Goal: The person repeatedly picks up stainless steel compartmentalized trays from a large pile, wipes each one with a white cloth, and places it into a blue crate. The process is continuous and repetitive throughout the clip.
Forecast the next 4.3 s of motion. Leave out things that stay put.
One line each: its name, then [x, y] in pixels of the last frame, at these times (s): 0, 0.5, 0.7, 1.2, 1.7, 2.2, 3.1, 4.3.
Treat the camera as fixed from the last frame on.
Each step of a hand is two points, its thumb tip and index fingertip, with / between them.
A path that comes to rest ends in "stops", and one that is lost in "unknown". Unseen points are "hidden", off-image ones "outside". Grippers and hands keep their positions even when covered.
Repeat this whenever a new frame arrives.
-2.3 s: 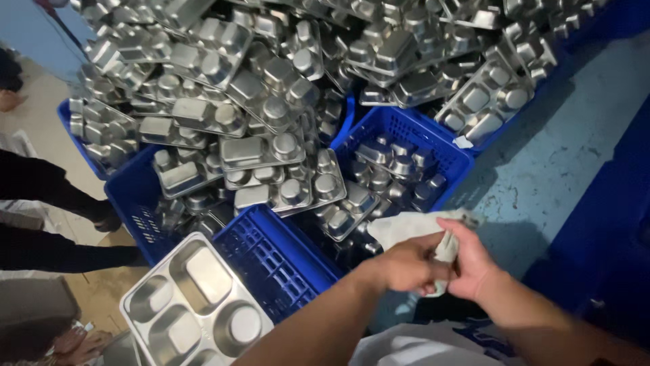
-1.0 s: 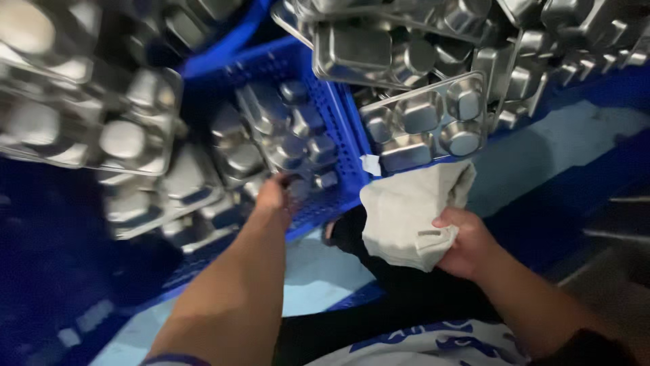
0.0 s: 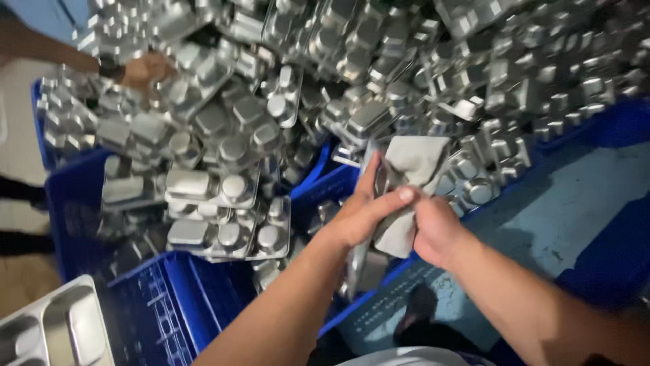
white cloth: [408, 188] outside outside outside outside outside hidden hidden
steel compartment tray: [366, 224] outside outside outside outside outside hidden outside
left hand: [407, 193]/[377, 154] [530, 268]/[595, 273] unknown
right hand: [404, 185]/[386, 181] outside outside unknown

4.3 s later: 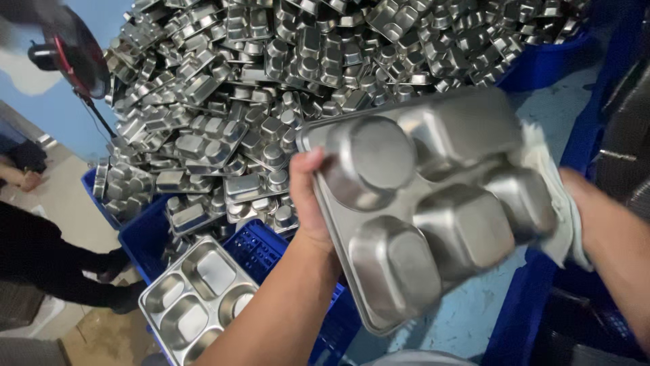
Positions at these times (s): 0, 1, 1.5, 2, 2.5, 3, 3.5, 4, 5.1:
white cloth: [550, 193] [482, 174] [435, 119] [354, 242] [410, 137] [422, 94] [403, 162] [398, 178] [288, 256]
steel compartment tray: [421, 203] [412, 162] [376, 169] [400, 187] [389, 186] [383, 188] [375, 160] [369, 163] [240, 279]
left hand: [309, 145]/[372, 126] [423, 184]/[376, 135] [355, 144]/[352, 133] [326, 155]/[351, 156] [315, 157]/[348, 149] [306, 159]/[334, 147] [304, 141]/[331, 130] [328, 132]/[333, 121] [233, 342]/[197, 360]
right hand: [506, 127]/[480, 139] [474, 156]/[466, 169] [413, 179]/[429, 143] [350, 188]/[328, 174] [362, 193]/[377, 158] [403, 147]/[424, 125] [389, 184]/[391, 155] [357, 212]/[386, 169] [285, 249]/[287, 236]

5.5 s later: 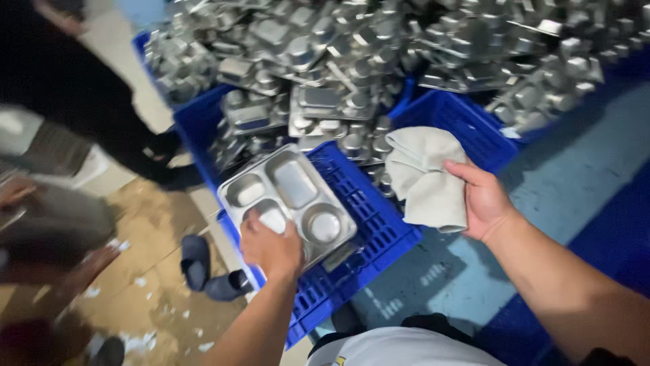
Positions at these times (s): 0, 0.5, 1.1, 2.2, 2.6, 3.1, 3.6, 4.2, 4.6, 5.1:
white cloth: [429, 178] [547, 219] [562, 205] [472, 205] [524, 170] [644, 134] outside [607, 80] [577, 164] outside
steel compartment tray: [286, 210] [302, 194] stops
steel compartment tray: hidden [406, 183] [406, 183] [402, 163] [483, 131] [594, 149] outside [634, 104] outside outside
left hand: [299, 219]/[260, 212] [512, 186]/[511, 201] [602, 261]/[595, 243] [387, 180]/[392, 177] [466, 178]/[466, 175] [519, 73]/[543, 93] [630, 49]/[648, 62] [641, 24]/[623, 37] [620, 13]/[623, 32] outside
right hand: [449, 165]/[428, 151] [548, 233]/[549, 201] [590, 203]/[557, 208] [492, 197]/[474, 199] [544, 146]/[520, 140] [649, 102]/[624, 114] outside [647, 67]/[629, 37] [557, 176]/[606, 112] [609, 180]/outside

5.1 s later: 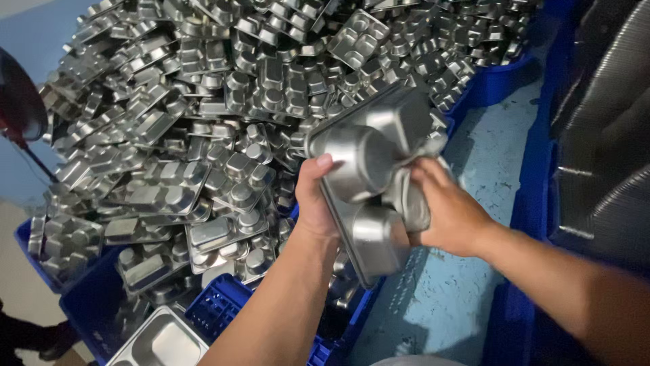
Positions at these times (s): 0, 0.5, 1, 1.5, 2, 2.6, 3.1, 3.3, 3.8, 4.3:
white cloth: [410, 193] [444, 164] [456, 193] [367, 150] [449, 214] [395, 215] [394, 245] [399, 275] [353, 199] [380, 152]
steel compartment tray: [371, 183] [330, 191] [340, 196] [320, 226] [310, 205] [311, 155] [361, 130] [335, 158] [339, 209] [354, 226]
left hand: [323, 153]/[359, 142] [250, 171]/[294, 147] [235, 195]/[283, 166] [262, 210]/[309, 178] [194, 191]/[247, 160] [351, 218]/[338, 135] [295, 168]/[303, 165] [264, 176]/[287, 160] [311, 183]/[318, 177] [316, 195]/[323, 165]
right hand: [399, 239]/[401, 172] [423, 184]/[433, 155] [431, 141]/[420, 149] [358, 139]/[360, 130] [408, 116]/[392, 125] [370, 158]/[340, 163] [396, 190]/[394, 199] [383, 220]/[388, 239] [310, 284]/[337, 241] [376, 156]/[383, 110]

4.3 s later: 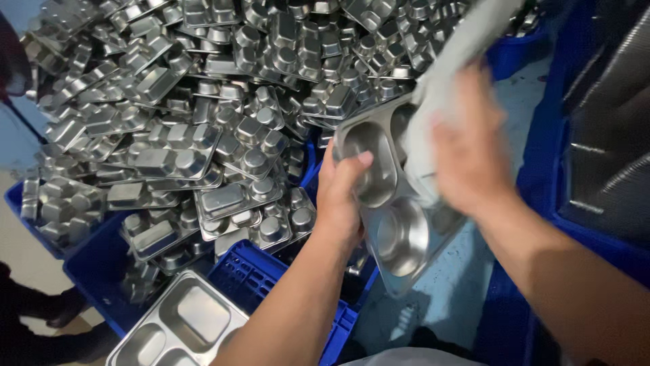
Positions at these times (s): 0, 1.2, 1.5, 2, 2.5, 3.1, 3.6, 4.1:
white cloth: [439, 112] [430, 191] [429, 248] [417, 284] [329, 302] [323, 261] [359, 237] [385, 208]
steel compartment tray: [401, 193] [376, 186] [387, 207] [385, 201] [220, 293] [206, 354] stops
left hand: [365, 158]/[363, 128] [307, 167]/[327, 153] [324, 169]/[348, 159] [384, 191]/[361, 162] outside/[202, 358] [294, 267]/[300, 266] [349, 220]/[353, 220] [402, 225]/[407, 225]
right hand: [434, 116]/[446, 62] [424, 206]/[421, 195] [406, 227]/[399, 210] [408, 306]/[418, 281] [304, 285]/[299, 289] [330, 243]/[313, 252] [379, 230]/[377, 217] [394, 206]/[388, 216]

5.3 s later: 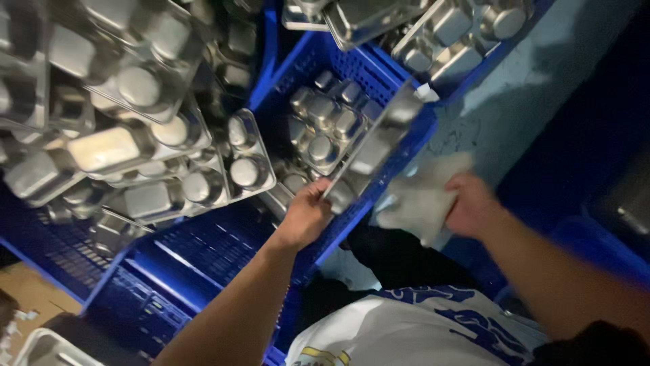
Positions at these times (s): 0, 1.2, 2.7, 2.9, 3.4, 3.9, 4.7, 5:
white cloth: [421, 201] hidden outside outside [593, 176] hidden outside outside
steel compartment tray: [374, 147] outside hidden hidden [434, 90] hidden hidden hidden

